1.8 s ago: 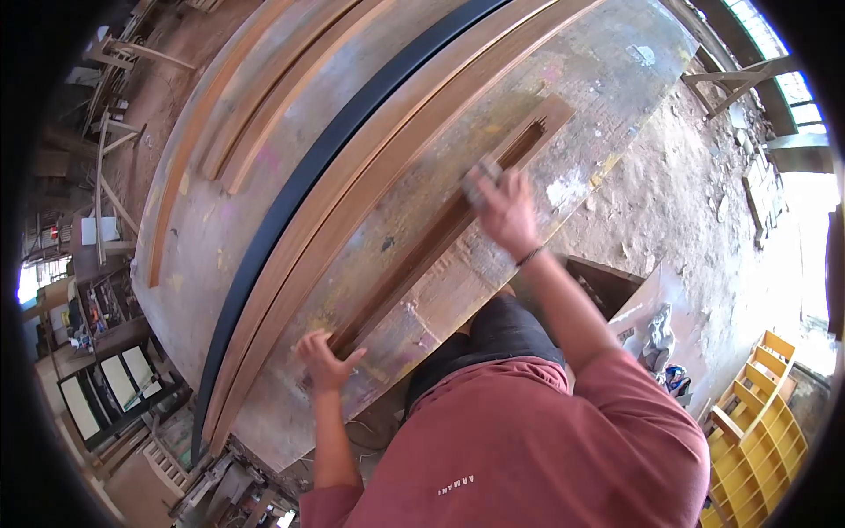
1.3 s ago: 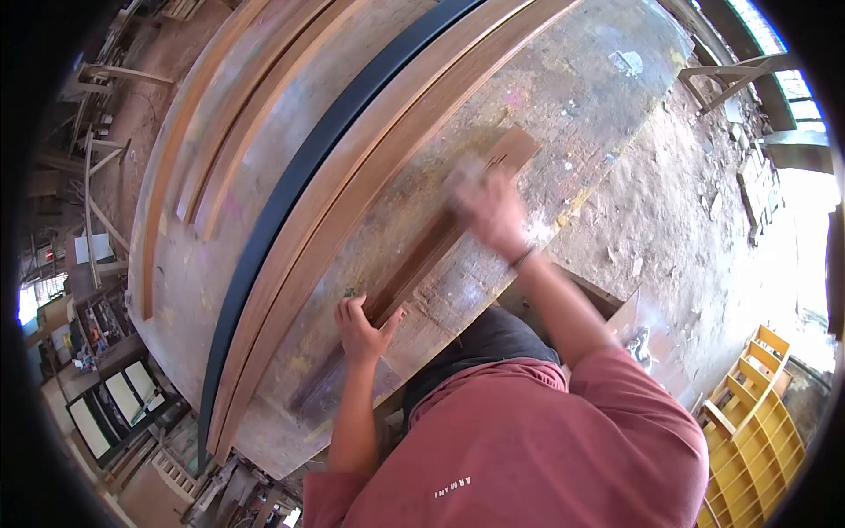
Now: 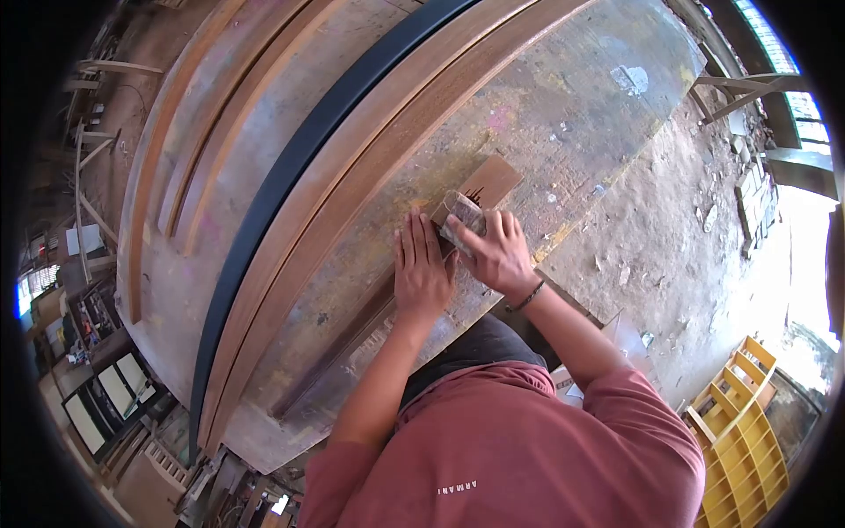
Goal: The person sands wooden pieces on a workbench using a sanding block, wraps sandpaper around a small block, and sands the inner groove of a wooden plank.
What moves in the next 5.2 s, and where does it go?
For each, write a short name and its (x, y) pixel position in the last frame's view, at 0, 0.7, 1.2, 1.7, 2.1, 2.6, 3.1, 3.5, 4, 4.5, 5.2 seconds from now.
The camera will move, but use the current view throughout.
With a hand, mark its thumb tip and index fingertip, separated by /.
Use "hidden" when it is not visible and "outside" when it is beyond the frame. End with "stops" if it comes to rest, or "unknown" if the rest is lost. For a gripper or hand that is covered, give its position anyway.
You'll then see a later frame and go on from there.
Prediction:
sanding block: (458, 216) (452, 214) (441, 222) (403, 245) (344, 330) (341, 329) (302, 380) (297, 394) (277, 413) (276, 410) (267, 424)
wooden plank with closed groove: (391, 293) (385, 298) (370, 312) (349, 336) (322, 365) (309, 379) (311, 377) (300, 389) (284, 407) (273, 418) (275, 416)
left hand: (458, 251)/(424, 216) (474, 268)/(410, 221) (462, 294)/(398, 234) (362, 351)/(319, 329) (335, 379)/(299, 362) (311, 399)/(275, 383) (306, 402)/(267, 390) (306, 407)/(265, 394) (277, 433)/(259, 423) (278, 438)/(259, 427) (280, 430)/(250, 420)
right hand: (468, 245)/(451, 221) (460, 231)/(445, 210) (453, 239)/(430, 218) (402, 251)/(386, 233) (348, 331)/(330, 322) (342, 334)/(329, 322) (310, 384)/(292, 379) (303, 399)/(285, 392) (284, 415)/(269, 412) (282, 414)/(267, 406) (280, 430)/(260, 425)

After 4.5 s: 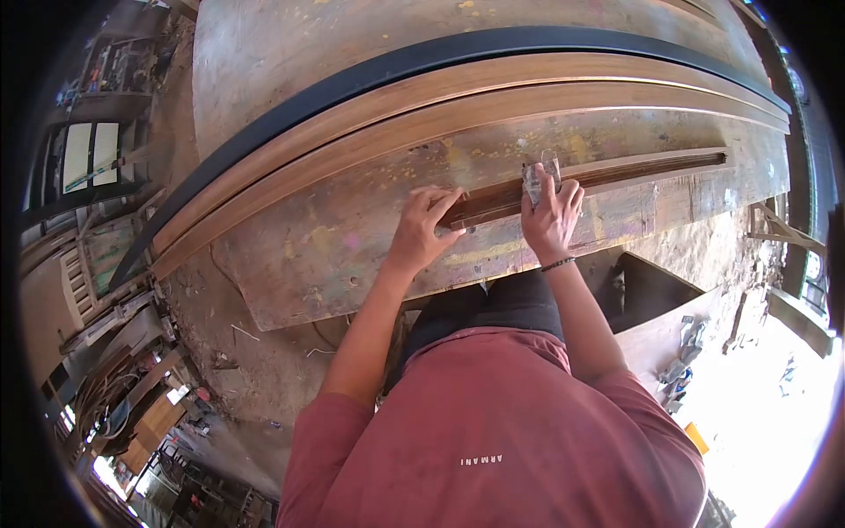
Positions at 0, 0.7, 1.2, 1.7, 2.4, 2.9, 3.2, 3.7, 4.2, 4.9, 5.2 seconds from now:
sanding block: (541, 180) (463, 203) (534, 181) (457, 206) (499, 190) (638, 157) (691, 151) (754, 196) (703, 193) (698, 196) (696, 197)
wooden plank with closed groove: (591, 176) (576, 178) (589, 175) (596, 173) (611, 173) (640, 168) (667, 165) (687, 164) (685, 167) (695, 160) (687, 149)
left hand: (465, 235)/(459, 196) (459, 229)/(427, 181) (463, 229)/(430, 186) (459, 228)/(427, 188) (466, 229)/(434, 189) (564, 203)/(553, 148) (632, 194)/(631, 146) (670, 185)/(675, 153) (669, 187)/(683, 170) (663, 170)/(667, 150) (660, 161)/(658, 136)
right hand: (528, 196)/(541, 164) (465, 227)/(455, 196) (523, 187)/(522, 164) (502, 221)/(501, 194) (509, 221)/(501, 191) (644, 172)/(654, 145) (693, 160)/(704, 142) (755, 192)/(762, 192) (707, 197)/(720, 195) (697, 169)/(712, 151) (688, 153)/(692, 134)

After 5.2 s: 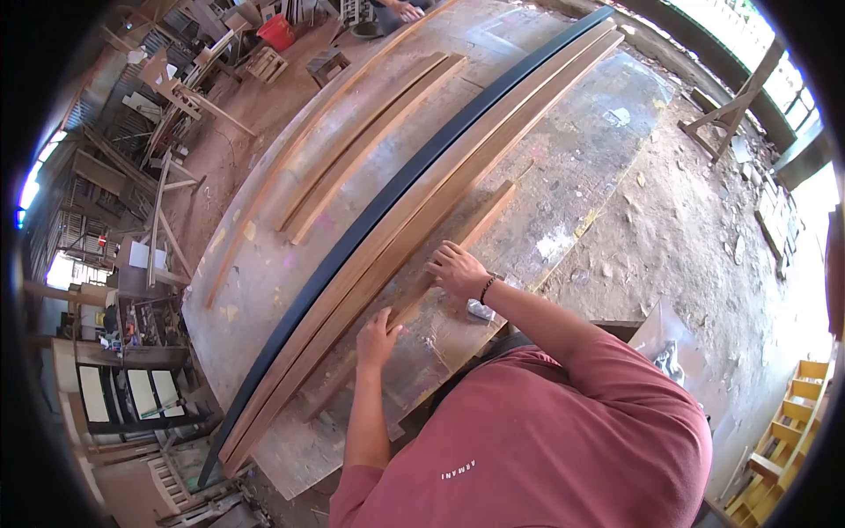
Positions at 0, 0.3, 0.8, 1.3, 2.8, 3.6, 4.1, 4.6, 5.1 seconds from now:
sanding block: (481, 309) (481, 309) (481, 309) (481, 309) (480, 287) (483, 286) (499, 201) (487, 206) (481, 210)
left hand: (401, 326)/(389, 308) (397, 313)/(380, 303) (394, 308)/(376, 297) (395, 308)/(376, 297) (406, 326)/(383, 304) (498, 324)/(477, 277) (471, 260)/(458, 231) stops
right hand: (434, 285)/(426, 265) (427, 281)/(417, 265) (475, 221)/(476, 188) (439, 285)/(431, 251) (467, 304)/(494, 265) (484, 270)/(468, 271) (493, 213)/(502, 182) (488, 219)/(494, 186) (482, 224)/(486, 190)

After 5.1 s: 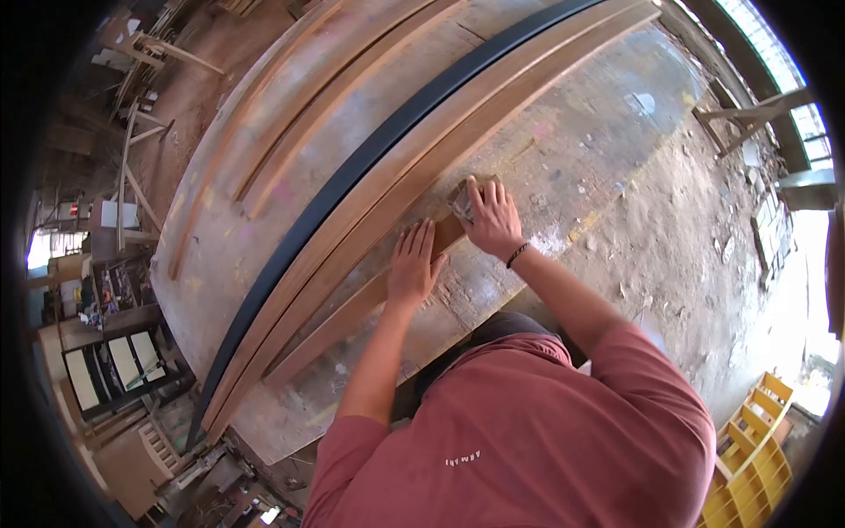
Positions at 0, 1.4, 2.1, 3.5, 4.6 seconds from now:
sanding block: (463, 201) (483, 199) (294, 357) (423, 231) (564, 196)
wooden plank with closed groove: (380, 288) (363, 303) (326, 335) (398, 295) (391, 290)
left hand: (447, 257)/(432, 223) (434, 291)/(406, 259) (281, 389)/(261, 379) (291, 400)/(272, 386) (489, 270)/(461, 227)
right hand: (462, 215)/(471, 176) (482, 202)/(503, 173) (308, 350)/(302, 332) (426, 226)/(448, 203) (553, 195)/(578, 181)

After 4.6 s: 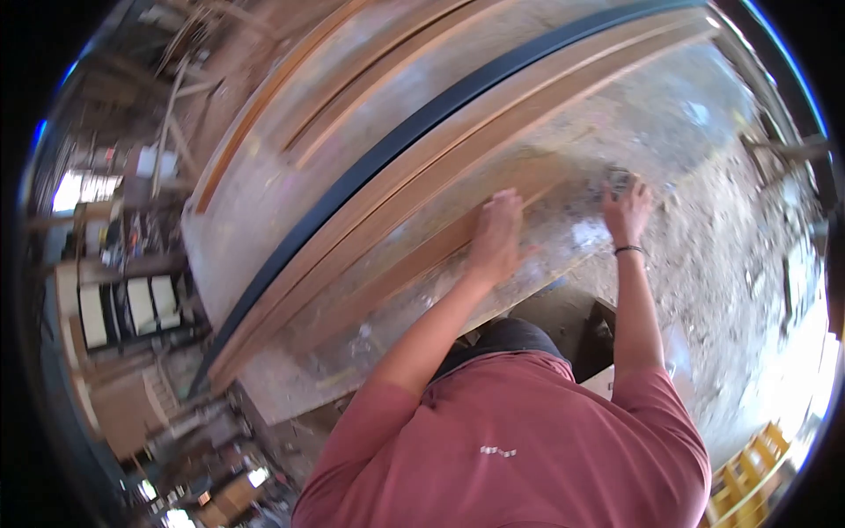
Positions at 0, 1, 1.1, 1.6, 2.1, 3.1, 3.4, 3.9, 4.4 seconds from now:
wooden plank with closed groove: (436, 251) (402, 274) (397, 277) (403, 276) (407, 267) (341, 169) (353, 175) (340, 171) (336, 162)
wooden plank with open-ended groove: (389, 69) (389, 69) (389, 69) (389, 69) (389, 69) (389, 69) (389, 69) (385, 80) (368, 67)
left hand: (537, 246)/(516, 197) (316, 358)/(290, 354) (316, 356)/(291, 351) (321, 346)/(303, 324) (323, 341)/(300, 322) (256, 230)/(251, 224) (264, 230)/(260, 225) (262, 224)/(258, 216) (301, 316)/(291, 309)
right hand: (606, 184)/(632, 174) (403, 278)/(406, 240) (363, 321)/(355, 285) (384, 296)/(374, 267) (438, 264)/(417, 235) (343, 132)/(342, 121) (354, 139)/(353, 127) (344, 118)/(333, 98) (337, 98)/(316, 79)

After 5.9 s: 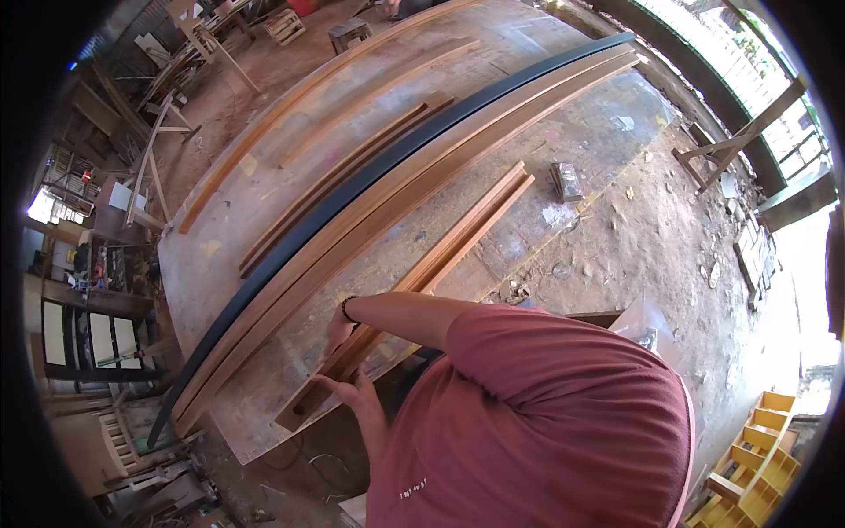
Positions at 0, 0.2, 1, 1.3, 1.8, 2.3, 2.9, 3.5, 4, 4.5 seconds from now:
wooden plank with open-ended groove: (416, 285) (413, 281) (386, 295) (384, 294) (382, 295) (382, 295) (401, 283) (419, 265) (429, 256) (430, 254)
left hand: (310, 377)/(320, 357) (309, 371)/(322, 350) (326, 341)/(334, 342) (314, 365)/(294, 374) (322, 365)/(283, 370) (353, 364)/(310, 361) (396, 336)/(352, 321) (436, 303)/(392, 284) (455, 286)/(414, 265) (438, 269)/(424, 255)
right hand: (322, 365)/(343, 360) (323, 356)/(340, 352) (402, 297)/(377, 276) (402, 294)/(380, 271) (398, 296)/(380, 274) (393, 297)/(380, 274) (408, 294)/(400, 262) (470, 234)/(470, 204) (513, 187)/(519, 166) (543, 176)/(545, 166)

